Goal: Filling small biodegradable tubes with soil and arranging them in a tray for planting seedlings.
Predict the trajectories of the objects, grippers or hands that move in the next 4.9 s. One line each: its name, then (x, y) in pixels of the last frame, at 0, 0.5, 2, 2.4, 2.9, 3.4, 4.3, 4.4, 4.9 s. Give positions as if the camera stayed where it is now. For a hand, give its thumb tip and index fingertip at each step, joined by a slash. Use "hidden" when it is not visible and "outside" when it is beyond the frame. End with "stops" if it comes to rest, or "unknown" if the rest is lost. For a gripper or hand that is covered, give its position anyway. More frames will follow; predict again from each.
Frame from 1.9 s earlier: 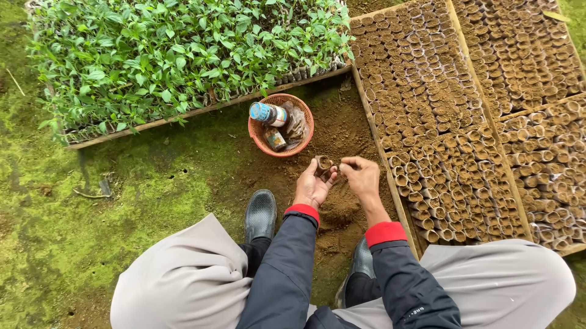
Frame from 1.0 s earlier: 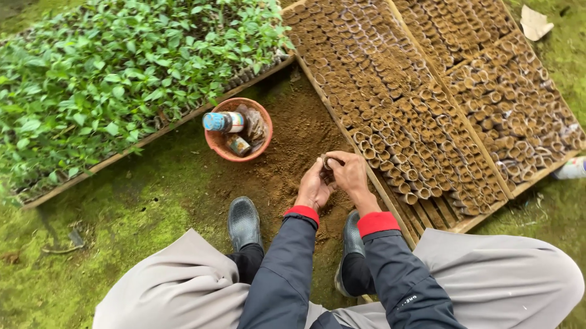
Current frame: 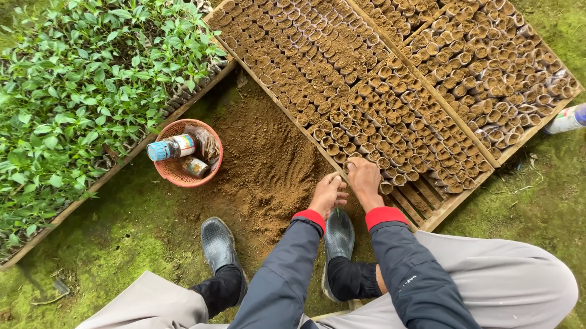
small translucent planting tube: hidden hidden hidden (189, 135) (187, 159) (211, 155) (214, 160) (215, 166) (231, 177)
left hand: (339, 177)/(337, 174) (334, 177)/(331, 174) (212, 183)/(221, 182) (199, 186)/(207, 183) (200, 174)/(203, 168) (206, 161)/(207, 163) (211, 170)/(218, 170) (209, 167)/(214, 170) (222, 173)/(229, 173)
right hand: (349, 164)/(348, 160) (352, 163)/(353, 159) (194, 158)/(198, 154) (197, 146)/(198, 149) (196, 161)/(193, 153) (215, 157)/(217, 151) (218, 165)/(221, 159) (220, 172)/(222, 167) (240, 167)/(236, 168)

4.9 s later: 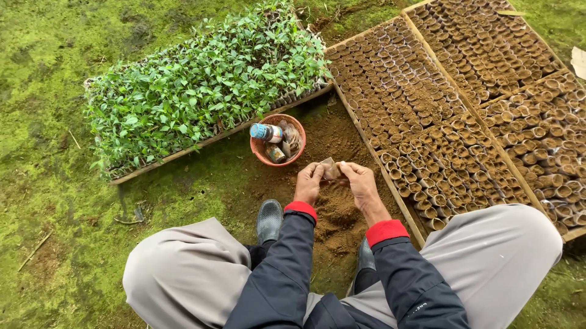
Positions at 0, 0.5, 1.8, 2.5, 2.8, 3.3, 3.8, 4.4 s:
left hand: (322, 164)/(327, 167) (326, 169)/(328, 165) (335, 174)/(337, 175) (330, 179)/(324, 172) (325, 178)/(323, 176) (328, 181)/(327, 183) (327, 181)/(325, 184) (317, 172)/(319, 175)
right hand: (342, 163)/(337, 163) (336, 174)/(337, 173) (332, 172)/(336, 171) (334, 178)/(335, 178) (333, 180)/(333, 181) (333, 179)/(334, 179) (334, 179)/(330, 178) (340, 168)/(343, 168)

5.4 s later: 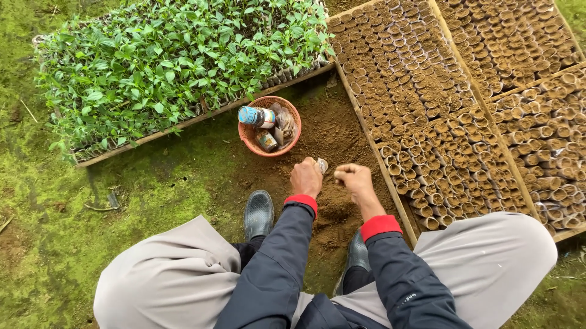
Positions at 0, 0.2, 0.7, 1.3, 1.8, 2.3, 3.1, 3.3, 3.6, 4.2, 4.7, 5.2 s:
small translucent planting tube: (321, 165) (325, 167) (329, 168) (330, 169) (331, 170) (331, 169) (321, 165) (320, 164) (318, 163) (328, 168) (334, 171) (338, 172)
left hand: (316, 166)/(316, 170) (318, 167)/(319, 172) (325, 168)/(324, 172) (328, 170)/(328, 172) (325, 164)/(328, 170) (324, 163)/(328, 159) (310, 162)/(315, 159) (309, 161)/(314, 157) (308, 161)/(313, 156) (317, 164)/(320, 160) (325, 165)/(329, 161) (329, 166)/(333, 162)
right hand: (336, 174)/(338, 169) (333, 164)/(332, 159) (338, 169)/(332, 161) (333, 169)/(335, 169) (335, 169)/(334, 167) (340, 170)/(341, 168) (337, 185)/(345, 179) (322, 206)/(334, 193) (332, 194)/(329, 193) (340, 166)/(339, 161) (343, 172)/(340, 165) (349, 175)/(342, 167)

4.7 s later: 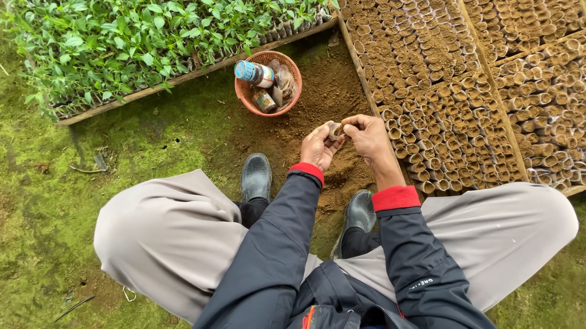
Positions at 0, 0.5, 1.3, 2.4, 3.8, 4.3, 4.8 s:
left hand: (325, 126)/(329, 122) (329, 126)/(333, 123) (331, 127)/(335, 125) (313, 122)/(321, 118) (324, 126)/(330, 124) (322, 124)/(329, 122) (316, 125)/(324, 120)
right hand: (346, 127)/(343, 121) (352, 130)/(346, 122) (342, 129)/(350, 120) (335, 158)/(332, 156) (345, 125)/(336, 118) (338, 123)/(345, 114) (329, 159)/(326, 149)

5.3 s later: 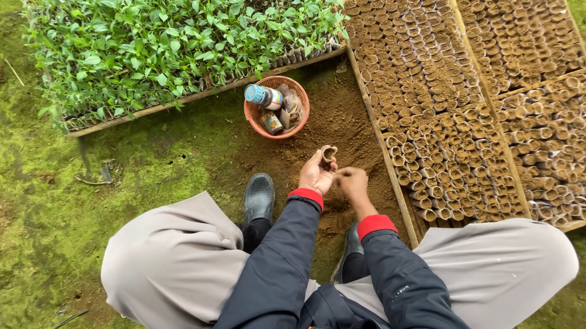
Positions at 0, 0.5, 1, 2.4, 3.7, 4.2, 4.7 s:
small translucent planting tube: (329, 154) (337, 156) (340, 156) (343, 155) (325, 150) (331, 153) (333, 154)
left hand: (317, 150)/(325, 147) (327, 150)/(332, 146) (329, 150)/(334, 148) (336, 154)/(338, 149) (313, 146)/(323, 141) (320, 147)/(327, 142) (322, 148)/(329, 144)
right hand: (331, 178)/(332, 174) (346, 153)/(344, 149) (349, 158)/(343, 152) (345, 152)/(345, 149) (329, 189)/(327, 184) (346, 150)/(349, 144) (341, 152)/(334, 145)

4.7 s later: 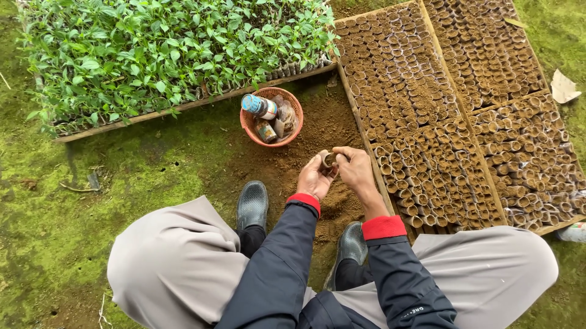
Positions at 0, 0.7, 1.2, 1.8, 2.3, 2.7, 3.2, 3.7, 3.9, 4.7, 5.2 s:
small translucent planting tube: (329, 160) (333, 160) (365, 184) (410, 207) (402, 201) (402, 201) (402, 200) hidden hidden hidden hidden
left hand: (317, 154)/(323, 150) (324, 152)/(333, 151) (358, 172)/(364, 174) (389, 201)/(385, 203) (387, 201)/(384, 204) (382, 198)/(378, 202) (371, 194)/(368, 198) (362, 191)/(360, 195) (357, 191)/(355, 195) (313, 181)/(314, 183) (323, 183)/(323, 185)
right hand: (338, 157)/(330, 151) (335, 158)/(343, 149) (371, 178)/(367, 172) (414, 202)/(408, 200) (406, 197)/(405, 195) (404, 198)/(405, 197) (404, 200)/(405, 201) (400, 200)/(402, 202) (401, 199)/(403, 202) (324, 203)/(321, 201) (343, 199)/(342, 196)

